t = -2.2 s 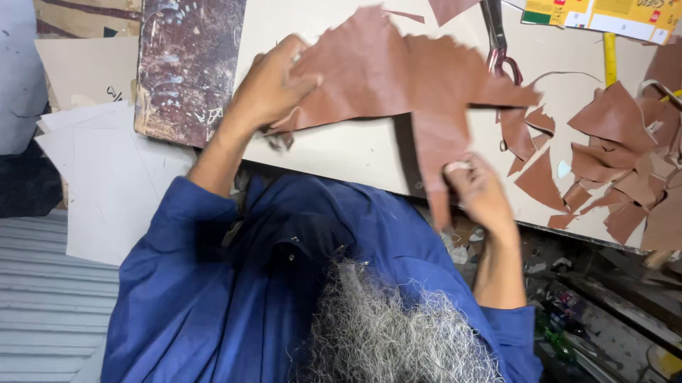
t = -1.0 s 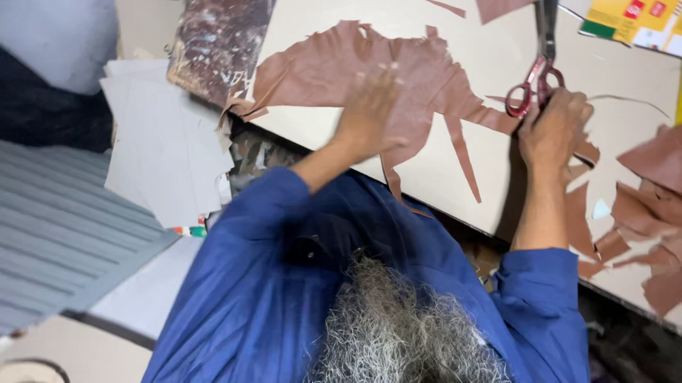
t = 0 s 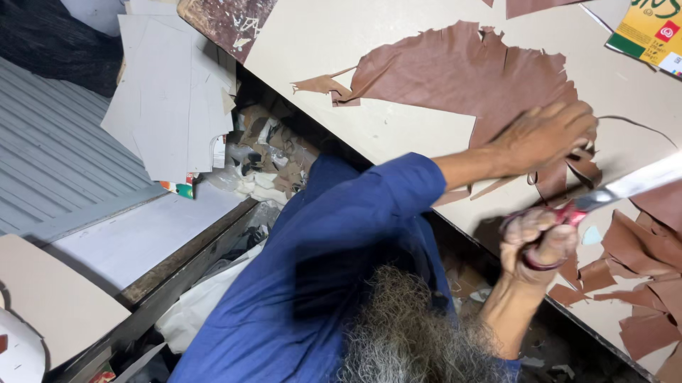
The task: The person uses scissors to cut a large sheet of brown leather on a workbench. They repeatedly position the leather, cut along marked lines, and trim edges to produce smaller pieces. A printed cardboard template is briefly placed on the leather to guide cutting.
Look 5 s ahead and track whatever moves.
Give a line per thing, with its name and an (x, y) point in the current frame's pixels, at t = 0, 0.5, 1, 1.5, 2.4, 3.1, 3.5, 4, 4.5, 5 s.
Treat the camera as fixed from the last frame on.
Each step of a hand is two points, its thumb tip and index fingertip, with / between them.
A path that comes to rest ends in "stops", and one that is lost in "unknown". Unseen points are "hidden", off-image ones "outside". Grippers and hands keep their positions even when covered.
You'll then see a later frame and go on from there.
large brown leather piece: (480, 74) (478, 80) (485, 84) (474, 85) (418, 122) (429, 122) (428, 48) (406, 39) (406, 38) (380, 69)
red-handled scissors: (581, 207) (386, 160) (367, 134) (389, 198) (396, 160) (447, 152) (415, 173) (447, 156) (461, 136) (434, 215)
left hand: (582, 150)/(595, 123) (354, 109)/(355, 98) (354, 113)/(353, 107) (393, 87)/(392, 66) (323, 145)/(353, 141) (322, 145)/(349, 143) (344, 31)/(372, 16) (437, 113)/(447, 105) (438, 115)/(444, 111) (372, 140)/(378, 143)
right hand: (557, 230)/(534, 228) (404, 187)/(390, 208) (360, 161)/(362, 181) (367, 216)/(356, 228) (369, 165)/(344, 170) (428, 166)/(398, 172) (414, 205)/(386, 198) (429, 179)/(416, 193) (441, 159)/(426, 173) (444, 247)/(431, 254)

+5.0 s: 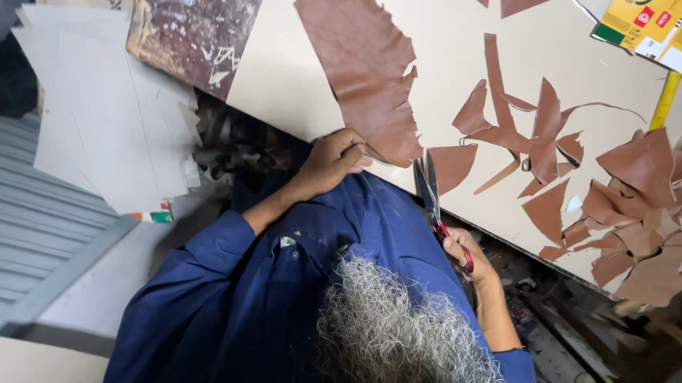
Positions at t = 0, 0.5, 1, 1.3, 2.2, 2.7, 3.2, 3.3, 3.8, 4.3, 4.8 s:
large brown leather piece: (362, 74) (375, 104) (374, 104) (375, 99) (368, 89) (338, 66) outside stops
red-handled scissors: (435, 213) (427, 192) (421, 168) (422, 172) (410, 115) (529, 65) (557, 70) stops
small brown leather piece: (639, 165) (639, 165) (639, 165) (639, 165) (639, 165) (639, 165) (639, 165) (639, 165) (656, 184) (673, 204) outside
bunch of brown leather offcuts: (522, 133) (522, 133) (522, 133) (522, 133) (522, 133) (522, 133) (522, 133) (522, 133) (424, 170) (339, 188) hidden
left hand: (362, 147)/(367, 147) (372, 177)/(378, 158) (375, 180)/(383, 157) (375, 181)/(384, 159) (373, 180)/(382, 160) (301, 127)/(298, 119) (225, 81)/(216, 43) (245, 73)/(230, 17) (408, 175)/(445, 159) (289, 219)/(313, 200) (515, 224)/(536, 192)
right hand: (447, 240)/(430, 241) (425, 216)/(430, 222) (415, 196)/(422, 200) (410, 195)/(423, 206) (398, 139)/(413, 154) (492, 95)/(507, 102) outside (470, 38)/(488, 15) (413, 181)/(415, 174) unknown

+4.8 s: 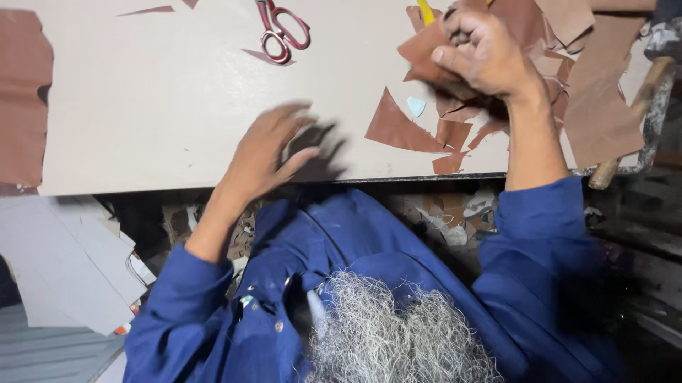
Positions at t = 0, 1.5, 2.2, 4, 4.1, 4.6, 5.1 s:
small brown leather piece: (428, 51) (233, 92) (168, 183) hidden hidden hidden hidden
notched brown leather piece: hidden hidden hidden (242, 111) (242, 111) (184, 95) (270, 46)
left hand: (317, 157)/(309, 119) (198, 85)/(188, 65) (224, 173)/(226, 158) unknown
right hand: (434, 63)/(439, 49) (284, 76)/(295, 66) (305, 124)/(305, 114) (311, 122)/(323, 126) (317, 125)/(329, 127) (312, 92)/(315, 76) (293, 94)/(302, 71)

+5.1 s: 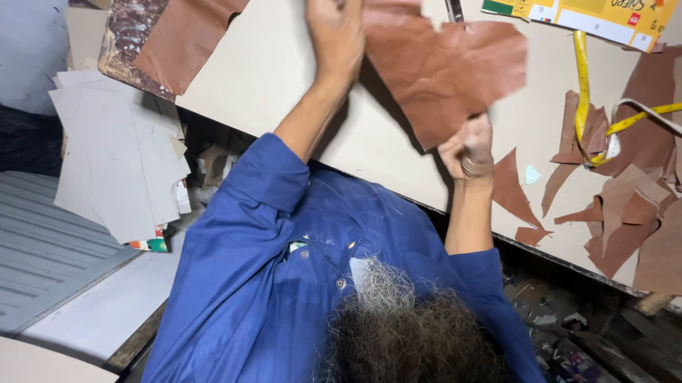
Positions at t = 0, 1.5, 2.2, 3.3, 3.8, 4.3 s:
red-handled scissors: (455, 11) (431, 221) (395, 180) (453, 216) (449, 199) (448, 202)
notched brown leather piece: (442, 69) (375, 94) (368, 101) (386, 133) (388, 143) (390, 143)
right hand: (441, 120)/(452, 102) (437, 254)/(428, 262) (386, 205)/(377, 219) (484, 224)/(478, 231) (463, 213)/(472, 218) (461, 218)/(476, 222)

